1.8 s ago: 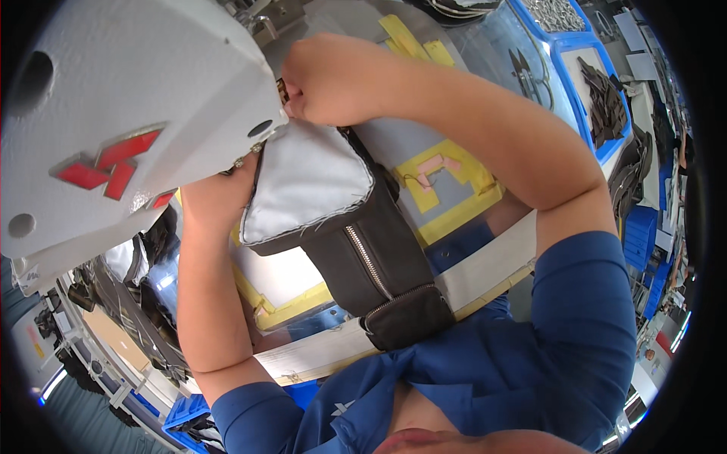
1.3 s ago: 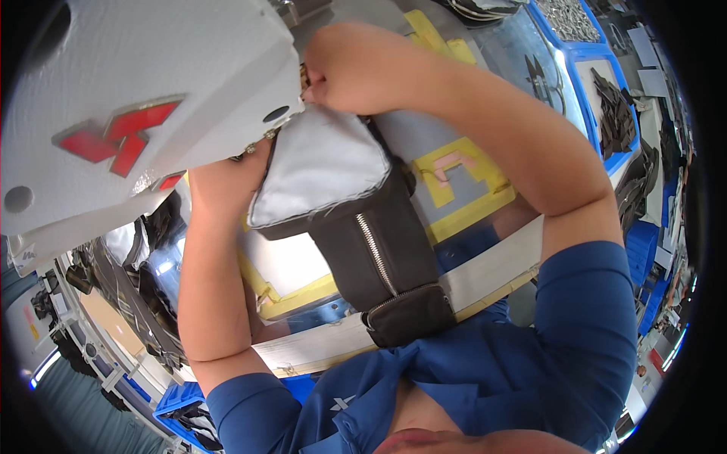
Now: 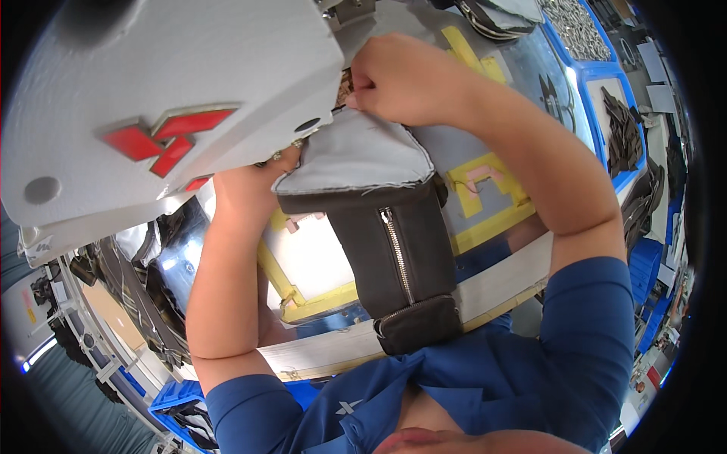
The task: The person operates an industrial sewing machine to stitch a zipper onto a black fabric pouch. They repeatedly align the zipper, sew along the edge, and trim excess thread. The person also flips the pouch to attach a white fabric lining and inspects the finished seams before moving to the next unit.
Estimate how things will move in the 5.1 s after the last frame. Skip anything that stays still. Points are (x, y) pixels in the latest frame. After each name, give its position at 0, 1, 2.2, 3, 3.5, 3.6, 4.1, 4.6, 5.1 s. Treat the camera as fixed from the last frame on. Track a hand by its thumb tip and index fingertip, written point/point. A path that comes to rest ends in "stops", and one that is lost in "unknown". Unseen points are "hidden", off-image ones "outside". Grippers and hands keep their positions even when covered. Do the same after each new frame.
black zippered pouch with white lining: (381, 216) (387, 228) (383, 240) (384, 238) (420, 222) (388, 195) (403, 220) (432, 263) hidden
left hand: (294, 136)/(285, 116) (347, 239)/(348, 180) (339, 227)/(338, 194) (353, 241)/(339, 188) (386, 269)/(395, 217) (398, 281)/(410, 238) (337, 224)/(340, 206) (337, 295)/(287, 278) (349, 168)/(339, 147)
right hand: (353, 100)/(373, 93) (357, 98)/(365, 93) (351, 99)/(344, 88) (350, 99)/(352, 87) (366, 91)/(372, 83) (366, 90)/(371, 82) (390, 95)/(389, 84) (478, 167)/(479, 129) unknown

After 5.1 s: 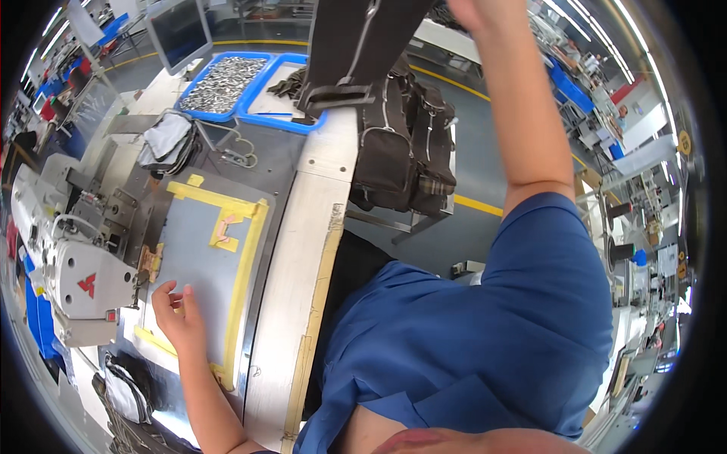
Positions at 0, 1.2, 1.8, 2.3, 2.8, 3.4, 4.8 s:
black zipper panel with plaid ends: hidden hidden (149, 442) outside (198, 306) (166, 305) (188, 311)
small metal zipper slider: hidden (176, 368) hidden hidden hidden hidden (204, 329)
left hand: (185, 288)/(174, 283) (181, 364)/(165, 361) (173, 447)/outside outside (220, 336)/(204, 335) (177, 307)/(165, 292) (210, 339)/(207, 327)
right hand: outside (408, 66)/(404, 67) (313, 105)/(312, 118) (272, 170)/(279, 177) (226, 317)/(210, 314) (142, 277)/(125, 260) (190, 314)/(172, 291)

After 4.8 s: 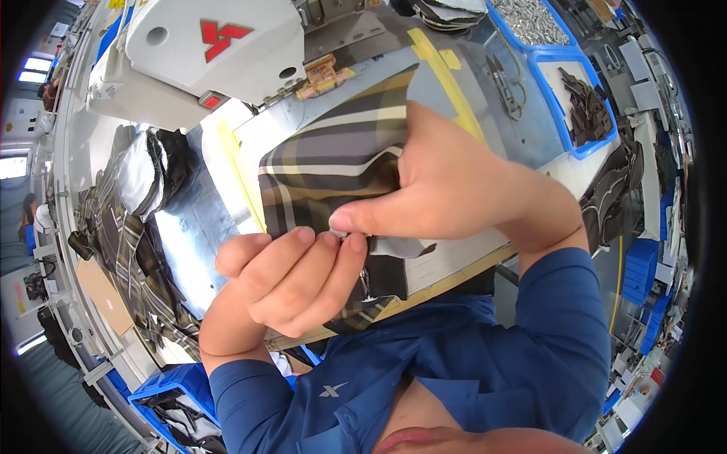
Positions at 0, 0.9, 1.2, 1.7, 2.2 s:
black zipper panel with plaid ends: (341, 199) (338, 216) (334, 215) (354, 262) (348, 259)
small metal zipper slider: (340, 235) (333, 226) (314, 224) (347, 250) (325, 239)
left hand: (328, 244)/(354, 248) (319, 236)/(331, 250) (303, 237)/(312, 246) (329, 261)/(337, 276) (318, 252)/(317, 260)
right hand: (347, 212)/(340, 151) (330, 203)/(306, 110) (370, 212)/(312, 138) (373, 227)/(350, 217) (377, 250)/(327, 229)

